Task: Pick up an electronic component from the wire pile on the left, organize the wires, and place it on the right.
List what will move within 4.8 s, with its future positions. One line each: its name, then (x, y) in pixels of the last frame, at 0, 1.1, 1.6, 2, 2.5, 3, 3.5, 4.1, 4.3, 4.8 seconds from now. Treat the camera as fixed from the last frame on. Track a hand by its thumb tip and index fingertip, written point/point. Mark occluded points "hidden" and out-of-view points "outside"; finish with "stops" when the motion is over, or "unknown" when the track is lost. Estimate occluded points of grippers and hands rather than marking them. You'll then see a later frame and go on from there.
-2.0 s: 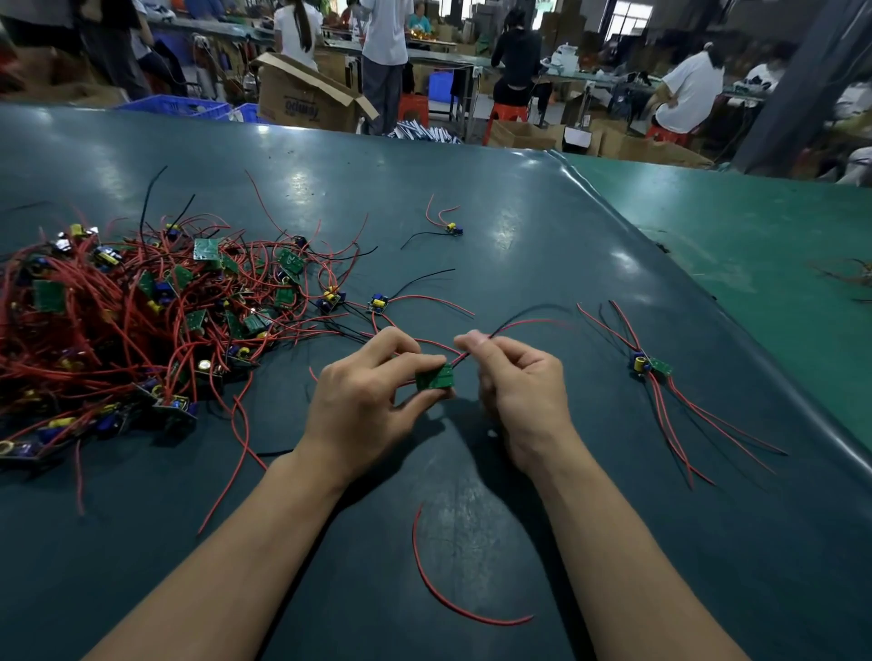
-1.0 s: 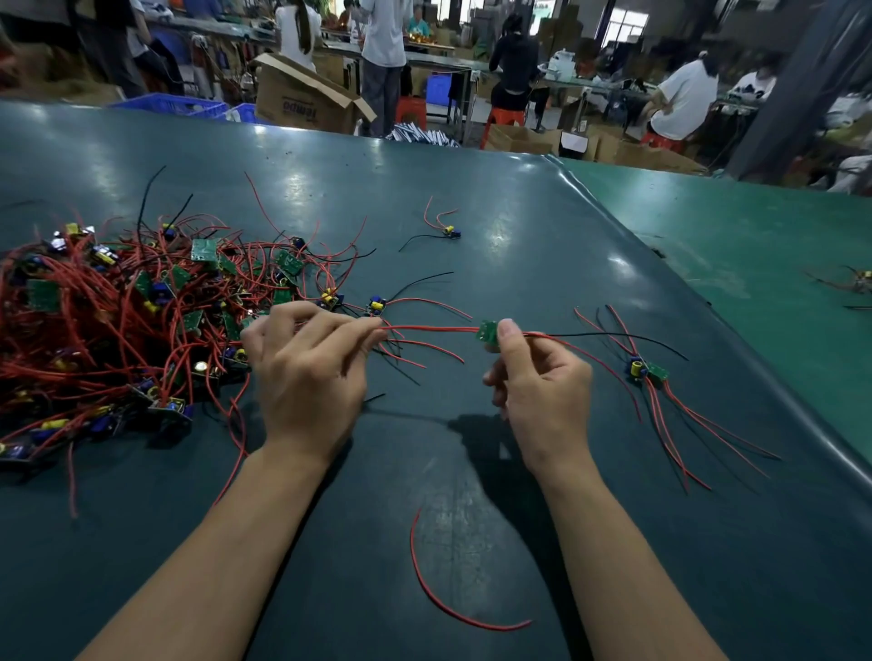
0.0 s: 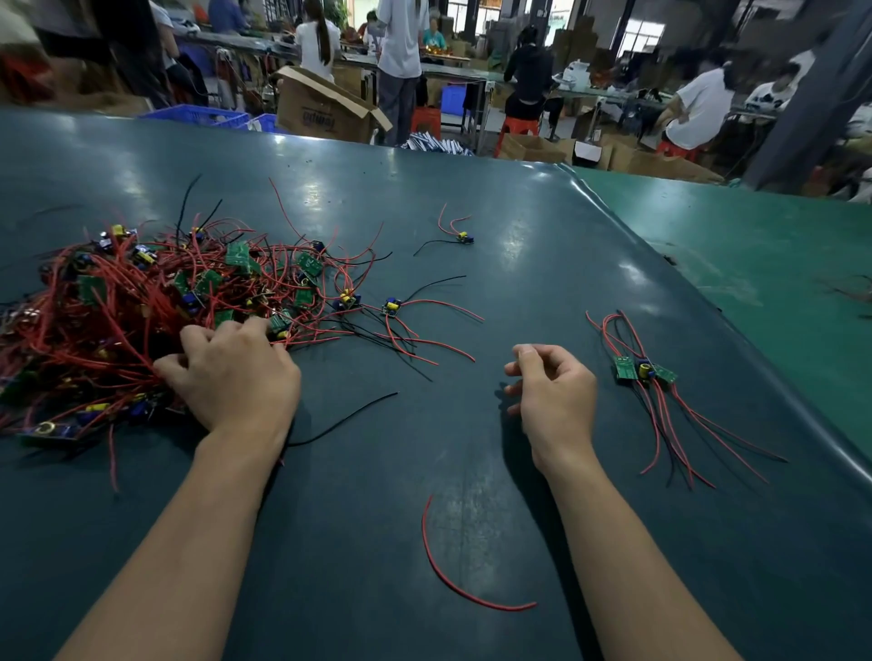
small green circuit board with red and black wires: (279, 323) hidden (314, 302) (364, 305) (464, 372) (453, 351) (449, 356) (458, 368) stops
left hand: (269, 343)/(258, 331) (296, 319)/(285, 296) (308, 307)/(301, 275) (358, 312)/(354, 289) (464, 388)/(454, 341) (419, 334)/(423, 336) (453, 370)/(451, 353) (459, 376)/(458, 368) stops
right hand: (522, 349)/(512, 356) (506, 351)/(496, 362) (505, 350)/(494, 361) (498, 353)/(490, 363) (460, 355)/(467, 358) (475, 347)/(475, 346) (466, 346)/(456, 352) (480, 347)/(476, 340) (491, 343)/(494, 334) (521, 337)/(525, 326)

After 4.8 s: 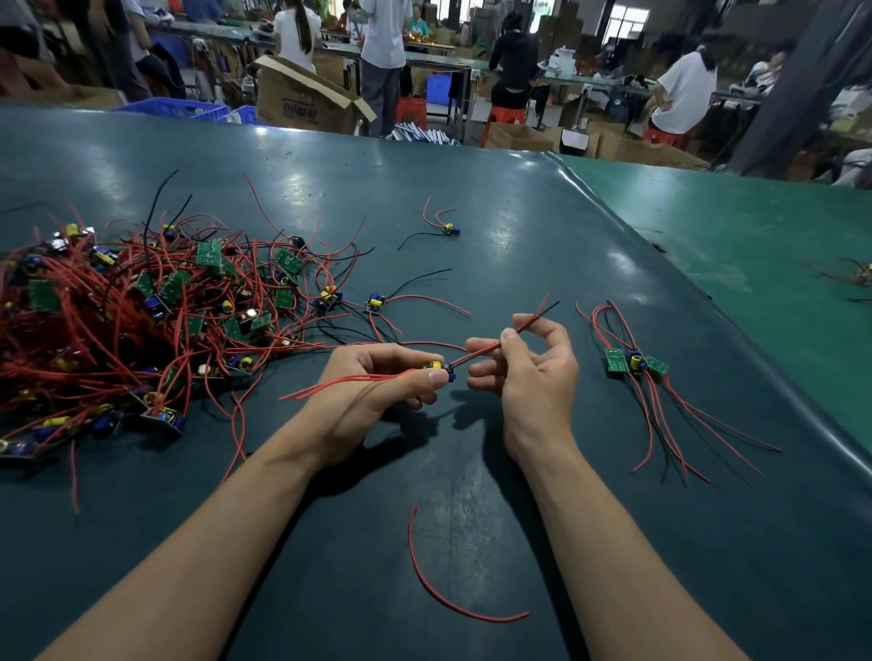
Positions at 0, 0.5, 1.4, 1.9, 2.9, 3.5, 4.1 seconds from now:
small green circuit board with red and black wires: (441, 369) (445, 373) (429, 352) (437, 362) (425, 343) (431, 373) (422, 349)
left hand: (449, 378)/(446, 365) (453, 381)/(452, 368) (439, 367)/(434, 352) (435, 371)/(440, 360) (432, 355)/(425, 331) (443, 374)/(439, 365) (422, 354)/(433, 327)
right hand: (509, 332)/(512, 321) (539, 336)/(541, 319) (537, 312)/(530, 322) (511, 323)/(493, 332) (434, 361)/(426, 340) (509, 325)/(494, 354) (423, 362)/(430, 362)

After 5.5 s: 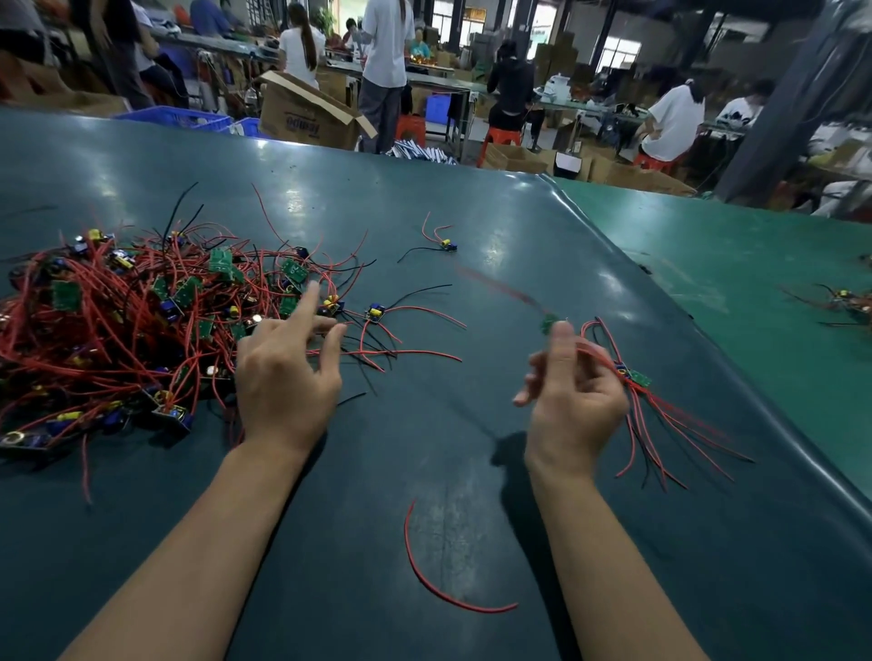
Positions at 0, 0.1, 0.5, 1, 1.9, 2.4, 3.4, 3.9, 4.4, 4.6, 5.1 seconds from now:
small green circuit board with red and black wires: (550, 326) (619, 363) (608, 374) stops
small green circuit board with red and black wires: hidden hidden hidden hidden (431, 354) (420, 345) (414, 351) (423, 346) stops
left hand: (337, 330)/(318, 292) (337, 333)/(315, 291) (306, 355)/(287, 334) (331, 324)/(338, 307) (384, 328)/(407, 341) (412, 351)/(416, 343) (397, 344)/(380, 344) (416, 362)/(419, 339) (420, 357)/(417, 350) stops
right hand: (561, 326)/(547, 352) (601, 341)/(572, 360) (497, 353)/(484, 379) (484, 363)/(490, 396) (436, 336)/(423, 348) (437, 345)/(430, 339) (440, 351)/(445, 344) (440, 343)/(430, 349) (431, 342)/(419, 348) (455, 333)/(444, 337) (547, 326)/(534, 327)

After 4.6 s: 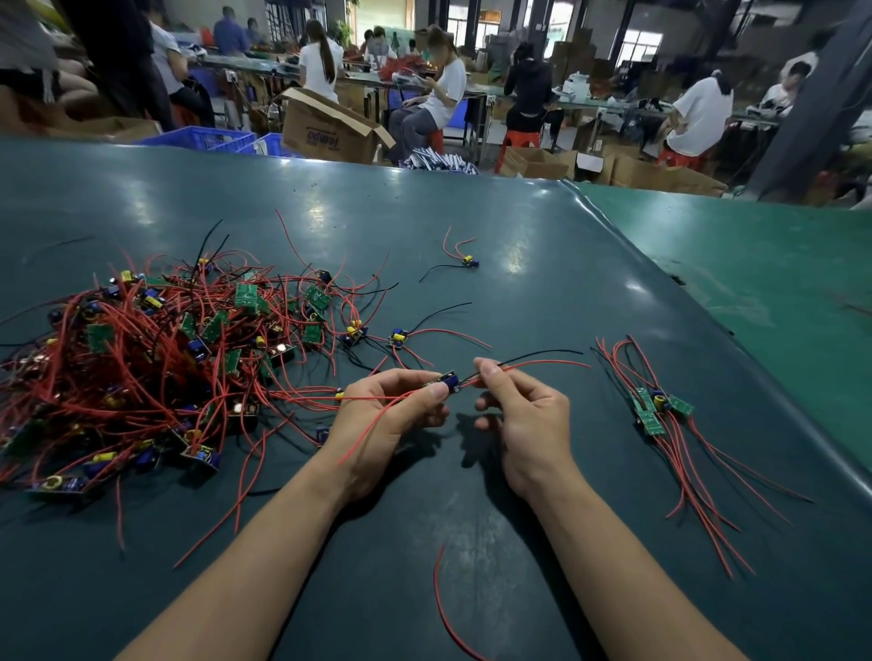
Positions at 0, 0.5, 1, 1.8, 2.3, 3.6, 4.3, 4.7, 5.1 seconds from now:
small green circuit board with red and black wires: (448, 382) (448, 382) (441, 377) (436, 385) (444, 392) (446, 387) (445, 386) (521, 356) (561, 375)
left hand: (444, 389)/(443, 381) (440, 388)/(440, 380) (440, 387)/(439, 375) (436, 379)/(423, 373) (444, 404)/(451, 367) (446, 390)/(438, 368) (442, 390)/(436, 342) (365, 349)/(357, 355) (333, 368)/(315, 355)
right hand: (482, 363)/(471, 369) (579, 353)/(564, 355) (483, 362)/(467, 374) (429, 402)/(429, 354) (459, 366)/(457, 369) (550, 342)/(534, 361) (450, 376)/(435, 405) (529, 340)/(520, 377) (613, 367)/(601, 372)

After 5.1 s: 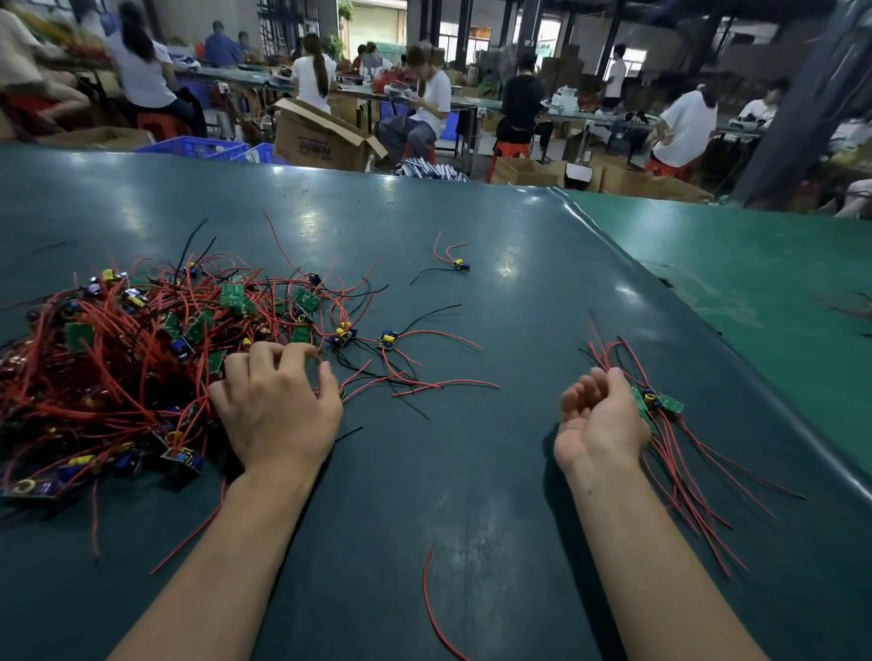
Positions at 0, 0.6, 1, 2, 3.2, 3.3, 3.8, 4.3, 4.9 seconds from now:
small green circuit board with red and black wires: (554, 373) (615, 402) stops
small green circuit board with red and black wires: hidden hidden hidden (456, 372) (421, 374) (418, 368) (426, 365) (444, 384) (441, 387)
left hand: (320, 369)/(302, 355) (376, 383)/(352, 367) (347, 391)/(337, 378) (431, 396)/(427, 368) (432, 387)/(418, 374) (424, 380)/(413, 374) (435, 383)/(421, 366) (451, 403)/(440, 387) (450, 406)/(442, 390)
right hand: (602, 365)/(590, 370) (533, 356)/(516, 365) (526, 356)/(509, 369) (464, 375)/(453, 361) (434, 389)/(431, 381) (437, 383)/(435, 370) (436, 373)/(430, 369) (458, 362)/(451, 374) (491, 358)/(494, 358)

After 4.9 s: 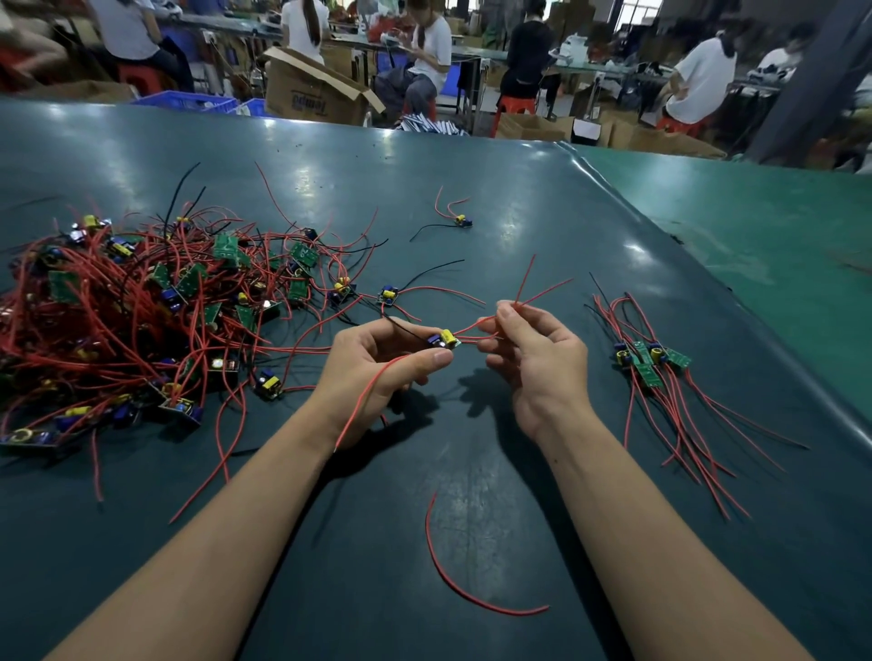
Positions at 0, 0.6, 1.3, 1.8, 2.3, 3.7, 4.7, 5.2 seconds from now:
small green circuit board with red and black wires: (443, 339) (437, 335) (443, 344) (450, 350) (452, 352) (460, 366) (452, 357) (420, 323)
left hand: (452, 357)/(444, 341) (453, 358)/(441, 336) (448, 365)/(444, 344) (453, 373)/(450, 352) (457, 375)/(453, 353) (460, 392)/(457, 367) (455, 381)/(449, 360) (432, 337)/(422, 319)
right hand: (495, 310)/(498, 309) (508, 307)/(507, 301) (459, 328)/(452, 331) (476, 315)/(480, 320) (491, 314)/(489, 316) (535, 310)/(530, 308) (482, 317)/(477, 327) (524, 318)/(540, 311)

